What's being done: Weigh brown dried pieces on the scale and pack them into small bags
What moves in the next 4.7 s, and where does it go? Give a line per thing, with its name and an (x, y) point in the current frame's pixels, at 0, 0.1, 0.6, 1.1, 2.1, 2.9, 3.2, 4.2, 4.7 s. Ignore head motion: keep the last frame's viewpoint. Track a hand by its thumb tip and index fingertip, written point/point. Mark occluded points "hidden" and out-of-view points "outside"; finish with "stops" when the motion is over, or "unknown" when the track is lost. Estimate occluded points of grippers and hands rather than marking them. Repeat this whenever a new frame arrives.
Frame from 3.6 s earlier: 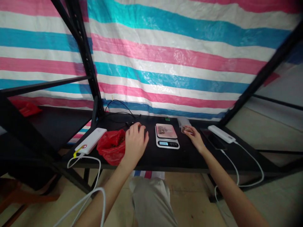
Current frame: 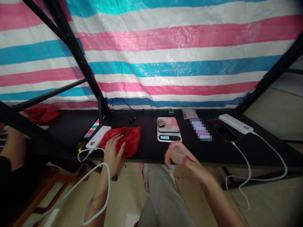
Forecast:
small clear plastic cup: hidden (162, 141) (186, 131) (185, 131) (183, 129) (183, 129) (182, 130) (186, 129) (126, 132)
small clear bag of brown pieces: (164, 124) (164, 124) (167, 124) (168, 121) (148, 115) (150, 116) (151, 116) (166, 124) (166, 124)
left hand: (126, 145)/(126, 138) (127, 145)/(127, 138) (168, 132)/(167, 120) (171, 123)/(170, 116) (144, 111)/(145, 107) (146, 111)/(147, 107) (148, 111)/(148, 108) (142, 119)/(142, 111) (119, 132)/(122, 126)

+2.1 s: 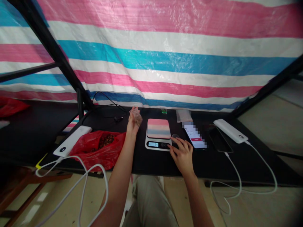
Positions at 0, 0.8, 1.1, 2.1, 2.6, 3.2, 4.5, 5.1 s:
small clear plastic cup: (175, 137) (175, 137) (174, 137) (178, 138) (104, 140) hidden (118, 145) (110, 144)
small clear bag of brown pieces: (137, 117) (139, 118) (140, 118) (157, 129) stops
red plastic bag of dried pieces: (99, 148) (99, 148) (99, 148) (99, 148) (99, 153) (107, 151) (106, 152) (100, 150)
left hand: (131, 112)/(134, 107) (134, 112)/(136, 107) (136, 112)/(137, 107) (124, 125)/(126, 114) (96, 137)/(102, 130) (102, 139)/(100, 130) (96, 133)/(103, 133) (88, 125)/(94, 127)
right hand: (170, 147)/(168, 147) (176, 144)/(173, 137) (175, 142)/(173, 132) (176, 142)/(182, 133) (106, 142)/(102, 131) (120, 147)/(118, 145) (118, 146)/(116, 139) (111, 148)/(110, 137)

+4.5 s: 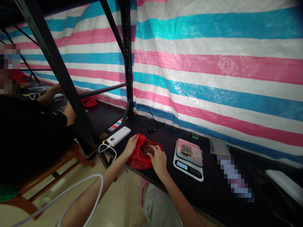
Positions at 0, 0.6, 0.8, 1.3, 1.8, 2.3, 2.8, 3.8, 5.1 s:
small clear plastic cup: (150, 151) (149, 147) (149, 142) (157, 142) (218, 168) (218, 153) (206, 145) (211, 161) (209, 163)
small clear bag of brown pieces: (187, 151) (187, 151) (187, 151) (187, 151) (191, 150) (194, 151) (191, 151) (189, 150) (188, 150)
red plastic bag of dried pieces: (143, 153) (140, 149) (138, 147) (139, 141) stops
left hand: (139, 135)/(141, 137) (136, 127)/(137, 130) (135, 125)/(136, 128) (145, 122)/(145, 119) (199, 161)/(201, 150) (203, 153)/(206, 146) (201, 153)/(203, 149) (192, 148)/(194, 139) (177, 140)/(178, 142)
right hand: (149, 153)/(149, 146) (149, 150)/(149, 141) (148, 147)/(150, 137) (154, 148)/(159, 137) (217, 173)/(219, 163) (219, 159)/(219, 148) (210, 148)/(202, 141) (211, 165)/(212, 158) (218, 170)/(211, 161)

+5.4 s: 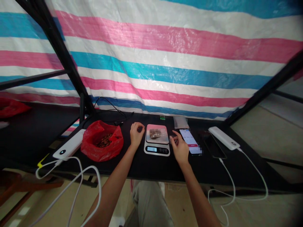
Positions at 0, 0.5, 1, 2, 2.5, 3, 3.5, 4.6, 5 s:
small clear bag of brown pieces: (155, 134) (155, 132) (145, 128) (143, 132) stops
left hand: (142, 127)/(144, 128) (143, 125)/(141, 121) (143, 125)/(143, 124) (138, 124)/(138, 126) (137, 125)/(138, 127) (140, 126)/(141, 126) (141, 126)/(141, 127) (145, 128)/(145, 130) (145, 128)/(145, 131)
right hand: (172, 137)/(173, 132) (159, 131)/(158, 131) (152, 124)/(149, 120) (149, 127)/(149, 122) (148, 128)/(151, 126) (147, 129)/(147, 129) stops

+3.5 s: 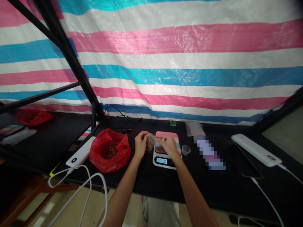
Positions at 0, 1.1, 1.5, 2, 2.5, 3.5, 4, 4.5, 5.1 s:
small clear bag of brown pieces: (151, 143) (152, 144) (152, 143) (151, 145) (144, 126) (146, 128) stops
empty small clear zip bag: hidden hidden hidden hidden hidden (172, 122) (145, 129) (146, 133) (150, 130)
left hand: (149, 134)/(149, 135) (153, 137)/(153, 138) (153, 136)/(153, 139) (149, 136)/(153, 138) (137, 133)/(132, 128) (146, 134)/(147, 133) (151, 137)/(150, 138) (153, 139)/(153, 141) (152, 139)/(153, 141)
right hand: (156, 138)/(155, 138) (155, 138)/(155, 139) (157, 138)/(155, 138) (156, 139)/(155, 139) (156, 119)/(156, 115) (175, 123)/(175, 123) (152, 134)/(152, 135) stops

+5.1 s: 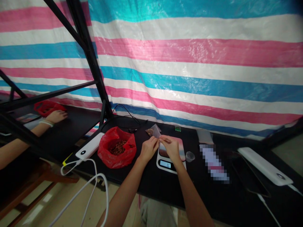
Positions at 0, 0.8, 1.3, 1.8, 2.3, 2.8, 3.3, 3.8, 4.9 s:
small clear plastic cup: (190, 156) (190, 156) (190, 156) (190, 156) (190, 156) (190, 156) (191, 156) (121, 152) (128, 152)
empty small clear zip bag: (156, 132) (159, 132) (161, 144) (158, 141) (157, 142) (176, 146) (171, 147) stops
red plastic bag of dried pieces: (117, 148) (117, 148) (117, 148) (117, 148) (117, 148) (117, 148) (117, 148) (118, 151) (121, 155)
left hand: (158, 142)/(159, 144) (157, 143)/(160, 141) (162, 147)/(163, 134) (161, 145)/(159, 133) (161, 145)/(159, 135) (180, 151)/(177, 137) (138, 141)/(139, 135) (129, 170)/(134, 159) (106, 148)/(110, 150)
right hand: (160, 139)/(160, 138) (165, 137)/(164, 136) (162, 139)/(161, 137) (163, 139)/(162, 138) (159, 141)/(159, 141) (203, 154)/(198, 150) (189, 159)/(192, 151) (126, 156)/(123, 145) (130, 156)/(127, 152)

